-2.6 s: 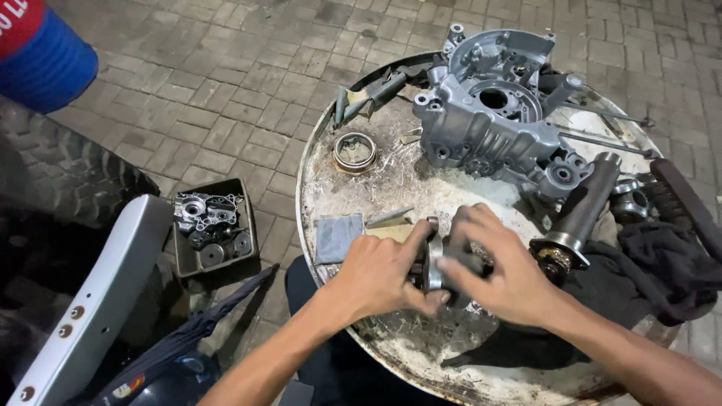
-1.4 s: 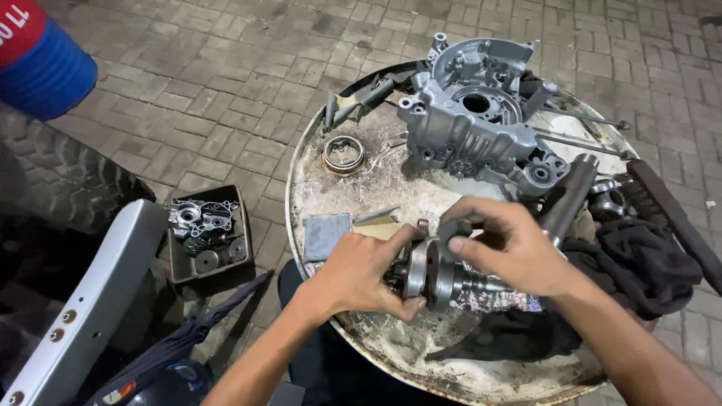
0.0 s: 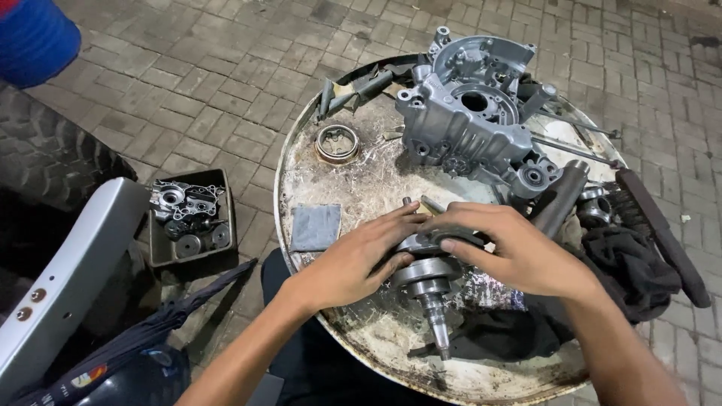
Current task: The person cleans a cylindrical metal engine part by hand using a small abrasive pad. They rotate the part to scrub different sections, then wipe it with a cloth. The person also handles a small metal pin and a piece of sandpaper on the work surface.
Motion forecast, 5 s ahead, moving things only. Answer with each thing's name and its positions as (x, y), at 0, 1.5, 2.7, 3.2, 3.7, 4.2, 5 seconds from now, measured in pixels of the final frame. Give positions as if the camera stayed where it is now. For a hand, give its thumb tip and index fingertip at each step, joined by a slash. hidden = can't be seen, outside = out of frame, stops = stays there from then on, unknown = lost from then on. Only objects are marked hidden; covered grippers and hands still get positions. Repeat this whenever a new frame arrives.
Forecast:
small dark abrasive pad: (451, 236) (435, 234) (432, 236) (444, 232) (430, 236) (454, 228) (431, 239)
right hand: (442, 246)/(418, 227) (427, 243)/(411, 226) (427, 252)/(414, 216) (434, 247)/(431, 210) (417, 253)/(409, 215) (445, 239)/(437, 211) (422, 257)/(410, 227)

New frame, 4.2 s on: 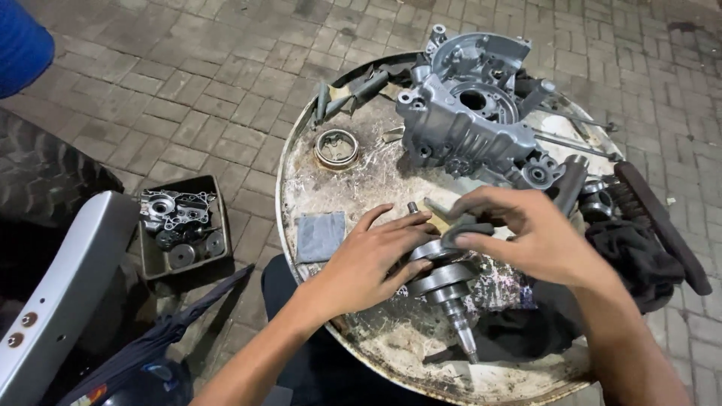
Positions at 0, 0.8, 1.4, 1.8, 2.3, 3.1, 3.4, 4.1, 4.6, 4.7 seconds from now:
small dark abrasive pad: (466, 232) (442, 243) (440, 247) (453, 242) (443, 246) (468, 235) (465, 240) (465, 234) (464, 235) (482, 230)
right hand: (457, 244)/(447, 215) (434, 263)/(419, 232) (434, 265)/(420, 236) (443, 262)/(427, 238) (433, 265)/(417, 239) (453, 255)/(443, 234) (450, 259)/(436, 242) (455, 249)/(442, 236) (447, 252)/(440, 240) (467, 245)/(459, 227)

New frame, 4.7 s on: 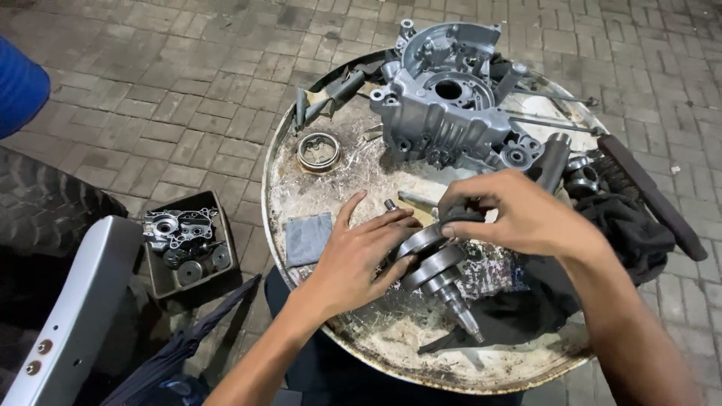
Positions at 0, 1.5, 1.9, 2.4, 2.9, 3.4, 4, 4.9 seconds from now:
steel crankshaft: (428, 256) (423, 259) (421, 260) (411, 264) (416, 262) stops
small dark abrasive pad: (459, 218) (456, 220) (443, 229) (444, 227) (443, 227) (434, 232) (434, 225) (438, 219)
left hand: (416, 260)/(421, 229) (410, 263)/(412, 241) (405, 273)/(406, 248) (394, 279)/(404, 228) (394, 270)/(410, 235) stops
right hand: (445, 234)/(437, 217) (440, 234)/(427, 220) (443, 221)/(427, 218) (431, 240)/(424, 235) (433, 237)/(415, 224) (413, 246)/(400, 224) (413, 241)/(402, 215) (415, 231)/(413, 197)

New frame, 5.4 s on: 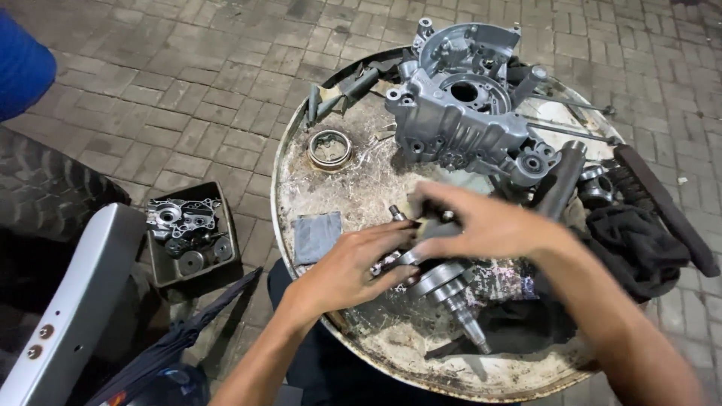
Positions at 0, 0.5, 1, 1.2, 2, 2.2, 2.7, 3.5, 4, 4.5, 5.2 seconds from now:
steel crankshaft: (428, 268) (428, 269) (432, 265) (430, 269) (436, 266) stops
small dark abrasive pad: (435, 231) (436, 227) (450, 220) (435, 226) (462, 216) (453, 220) (463, 214) (456, 223) (473, 217) (451, 228) (460, 218)
right hand: (407, 253)/(403, 201) (415, 247)/(409, 215) (425, 239)/(423, 181) (404, 245)/(395, 211) (442, 226)/(431, 214) (434, 234)/(423, 221) (446, 226)/(435, 217) (437, 234)/(424, 227) (448, 227)/(435, 222) (431, 242)/(414, 227) (440, 236)/(427, 221)

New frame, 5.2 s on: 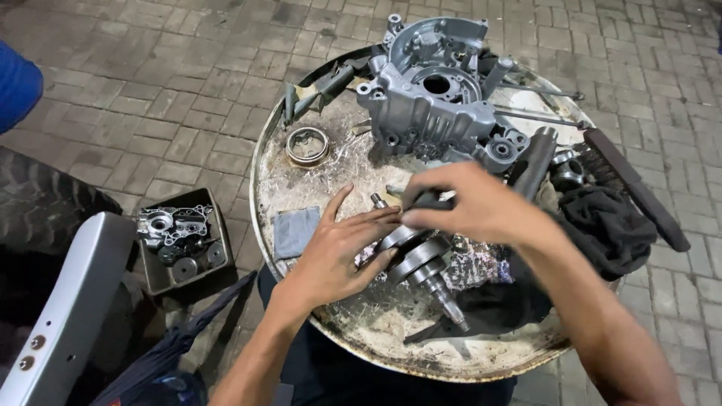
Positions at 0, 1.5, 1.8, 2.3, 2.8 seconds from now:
small dark abrasive pad: (428, 203) (426, 204) (418, 218) (428, 215) (407, 210)
left hand: (396, 254)/(401, 235) (396, 253)/(399, 234) (387, 258)/(394, 234) (381, 255)/(391, 230) (385, 252)/(395, 217)
right hand: (409, 221)/(397, 208) (412, 232)/(403, 209) (403, 227)/(398, 205) (415, 225)/(409, 223) (389, 224)/(428, 224)

